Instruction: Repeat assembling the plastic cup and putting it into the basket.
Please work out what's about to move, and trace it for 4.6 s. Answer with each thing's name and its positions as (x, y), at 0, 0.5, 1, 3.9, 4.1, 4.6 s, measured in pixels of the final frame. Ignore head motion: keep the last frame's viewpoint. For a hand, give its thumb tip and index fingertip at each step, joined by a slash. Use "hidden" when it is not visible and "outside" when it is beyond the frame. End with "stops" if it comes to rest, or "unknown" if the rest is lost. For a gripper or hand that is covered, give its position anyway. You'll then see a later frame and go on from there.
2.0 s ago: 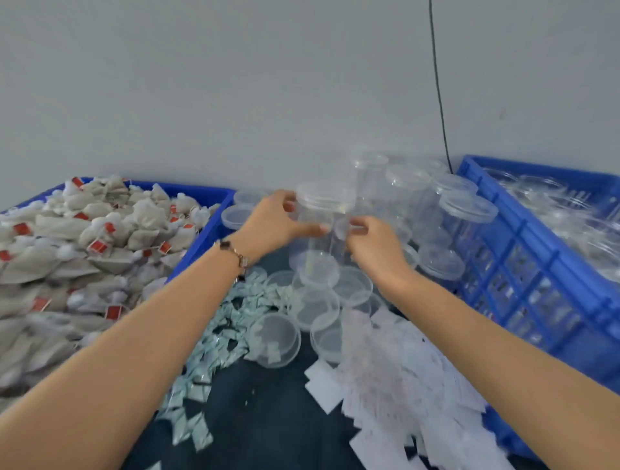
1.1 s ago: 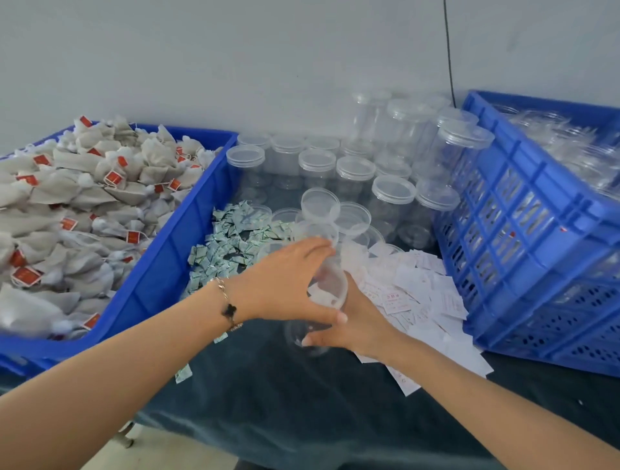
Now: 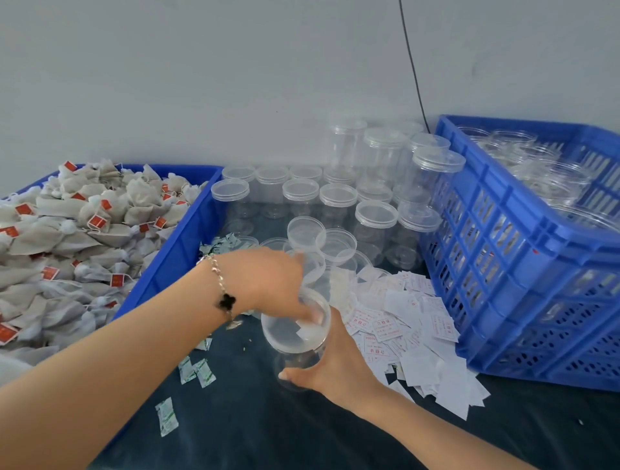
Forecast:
clear plastic cup: (296, 346) (296, 347) (297, 351) (190, 300) (196, 301) (187, 303)
clear round plastic lid: (296, 321) (293, 335) (296, 332) hidden hidden hidden
white tea bag with red tag: hidden hidden hidden (123, 236) (151, 282) (168, 298)
left hand: (320, 316)/(310, 292) (336, 324)/(296, 302) (278, 369)/(339, 306) (228, 316)/(169, 278) (231, 316)/(175, 281) (226, 319)/(170, 277)
right hand: (275, 373)/(297, 304) (269, 378)/(290, 304) (279, 385)/(280, 321) (103, 197)/(111, 203) (139, 256)/(155, 259) (153, 264)/(153, 266)

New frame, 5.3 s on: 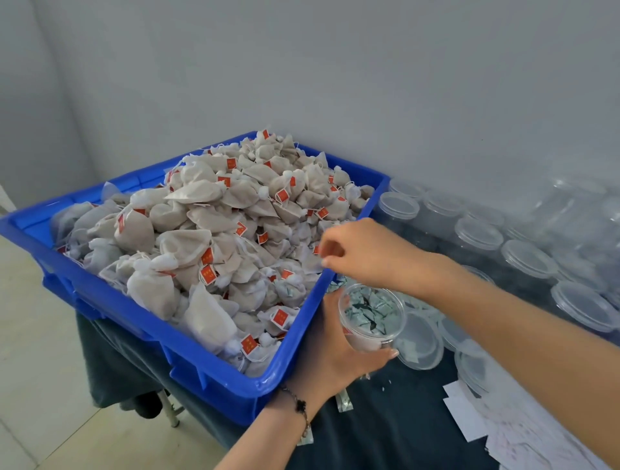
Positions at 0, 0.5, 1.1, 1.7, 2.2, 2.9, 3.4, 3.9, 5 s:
clear plastic cup: (370, 323) (362, 332) (370, 320) (367, 327) (368, 324) (370, 319) (367, 327) stops
white tea bag with red tag: hidden hidden (387, 280) (358, 317) (360, 316) (361, 315) hidden hidden hidden
bunch of white tea bags with red tags: hidden hidden hidden (230, 257) (225, 253) (330, 232) (395, 299) (369, 327) (369, 327)
left hand: (399, 358)/(360, 292) (392, 348)/(352, 284) (397, 354)/(349, 286) (397, 349)/(370, 295) unknown
right hand: (319, 259)/(312, 260) (305, 271)/(299, 271) (386, 257)/(385, 256) (248, 260)/(249, 250) (209, 270)/(221, 236) (339, 238)/(334, 222) (410, 290)/(386, 267) (407, 268)/(392, 268) (397, 257)/(392, 268)

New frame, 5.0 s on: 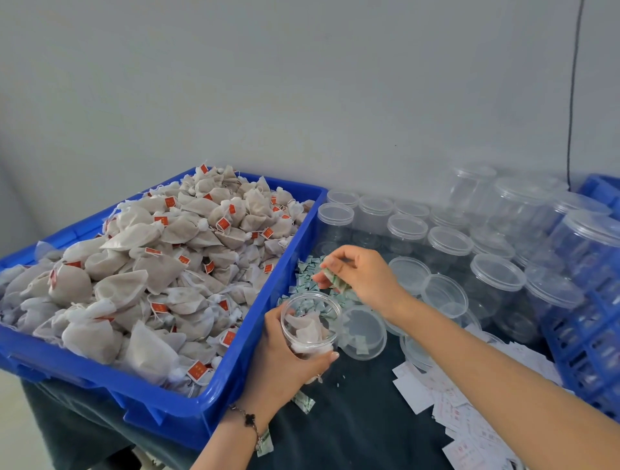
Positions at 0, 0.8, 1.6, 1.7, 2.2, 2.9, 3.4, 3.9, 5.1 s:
clear plastic cup: (310, 329) (383, 330) (441, 371) (441, 370) (440, 369) (442, 374) (433, 370) (443, 367) hidden
bunch of white tea bags with red tags: (309, 329) (371, 327) (427, 367) (427, 367) (426, 366) (428, 376) (419, 379) (427, 378) outside
small green sachet: (336, 279) (373, 321) (429, 365) (429, 365) (427, 365) (429, 373) hidden hidden hidden
white paper label with red print: hidden hidden hidden hidden hidden (441, 346) (429, 365) (424, 357) hidden
left hand: (337, 358)/(293, 304) (411, 364)/(360, 294) (460, 411)/(418, 338) (460, 410)/(418, 338) (460, 411)/(413, 337) (461, 409)/(420, 337) (457, 407)/(405, 332) (464, 402)/(424, 336) unknown
right hand: (320, 261)/(318, 272) (428, 311)/(419, 300) (468, 386)/(469, 361) (478, 383)/(477, 350) (528, 440)/(505, 401) (449, 343)/(453, 335) (429, 344)/(430, 330) (449, 336)/(445, 308) outside

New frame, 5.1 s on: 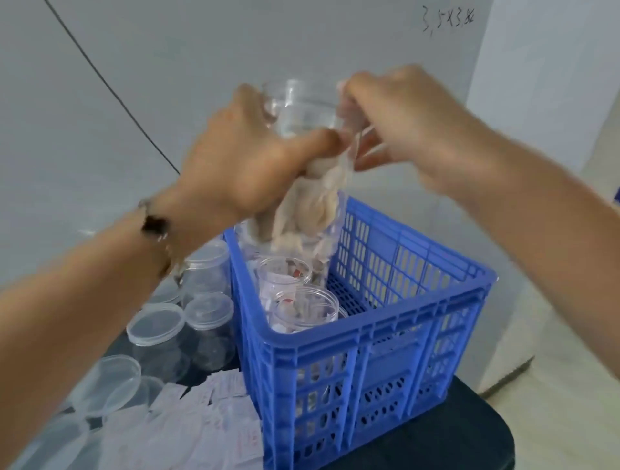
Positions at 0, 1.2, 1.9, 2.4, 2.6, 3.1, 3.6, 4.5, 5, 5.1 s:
clear plastic cup: (302, 170) (333, 278) (336, 280) (328, 287) hidden hidden hidden hidden hidden hidden
clear plastic cup: (112, 252) (112, 252) (112, 252) (112, 252) (112, 252) (112, 252) (114, 248) outside outside outside
clear round plastic lid: (106, 224) (106, 224) (106, 224) (106, 224) (106, 224) (106, 224) (106, 223) outside outside outside
left hand: (350, 134)/(295, 134) (352, 284)/(315, 255) (345, 271)/(305, 253) (202, 212)/(161, 211) (70, 217)/(7, 227) (32, 308)/(10, 285) (119, 257)/(92, 233) outside outside outside
right hand: (341, 91)/(336, 124) (339, 265)/(344, 258) (343, 249)/(353, 261) (227, 199)/(223, 204) (130, 199)/(128, 205) (56, 292)/(71, 282) (88, 242)/(137, 249) outside/(28, 431) outside outside

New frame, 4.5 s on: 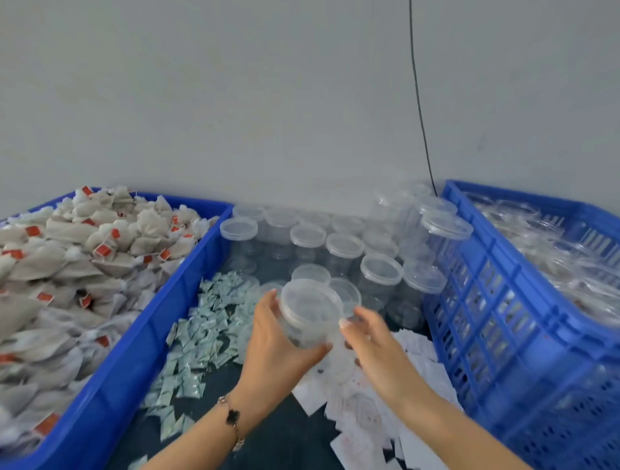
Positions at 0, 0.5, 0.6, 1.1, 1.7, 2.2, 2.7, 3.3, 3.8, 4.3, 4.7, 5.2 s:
clear plastic cup: (308, 328) (296, 401) (294, 402) (293, 401) (294, 403) (294, 401) (296, 400) (296, 400) (299, 399) (299, 389) (250, 349) (174, 348)
clear round plastic lid: (311, 303) (291, 366) (290, 366) (292, 370) (291, 370) (291, 367) (294, 372) (294, 373) (297, 375) (318, 312) hidden hidden
left hand: (334, 353)/(285, 295) (324, 416)/(283, 348) (321, 416)/(281, 348) (318, 420)/(287, 356) (319, 421)/(291, 353) (320, 419)/(289, 356) (319, 417)/(290, 361) (323, 420)/(290, 355) (323, 424)/(287, 361) (322, 428)/(287, 359) (282, 374)/(240, 329) (216, 372)/(167, 327)
right hand: (336, 318)/(341, 301) (250, 373)/(294, 340) (250, 375)/(292, 348) (276, 407)/(273, 349) (256, 369)/(294, 361) (248, 372)/(280, 330) (242, 375)/(261, 331) (251, 417)/(247, 332) (282, 401)/(269, 347) (320, 329)/(338, 273) (295, 312)/(281, 295) (155, 256)/(149, 261)

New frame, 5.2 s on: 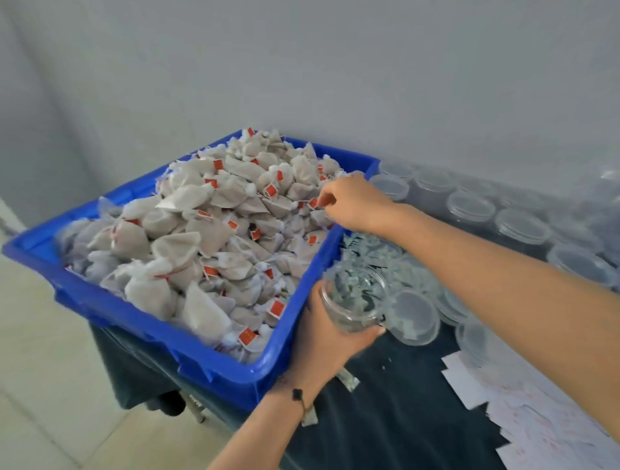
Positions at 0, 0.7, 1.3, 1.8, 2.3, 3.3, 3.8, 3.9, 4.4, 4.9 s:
white tea bag with red tag: hidden (283, 204) (348, 303) hidden hidden hidden hidden hidden hidden hidden
white tea bag with red tag: hidden hidden hidden (281, 197) (280, 196) (352, 310) (352, 310) (352, 310) (353, 310) (354, 315)
bunch of white tea bags with red tags: hidden hidden hidden hidden hidden hidden (303, 180) (317, 169) (384, 223) (378, 272)
left hand: (391, 336)/(344, 278) (385, 346)/(336, 286) (384, 344)/(335, 286) (385, 346)/(334, 286) (386, 351)/(335, 285) (388, 353)/(338, 285) unknown
right hand: (329, 204)/(318, 208) (292, 204)/(292, 206) (336, 269)/(339, 261) (291, 201)/(287, 163) (290, 199)/(280, 187) (331, 165)/(323, 164) (303, 184)/(298, 175) (317, 177)/(308, 170) (385, 229)/(359, 226) (365, 263)/(350, 253)

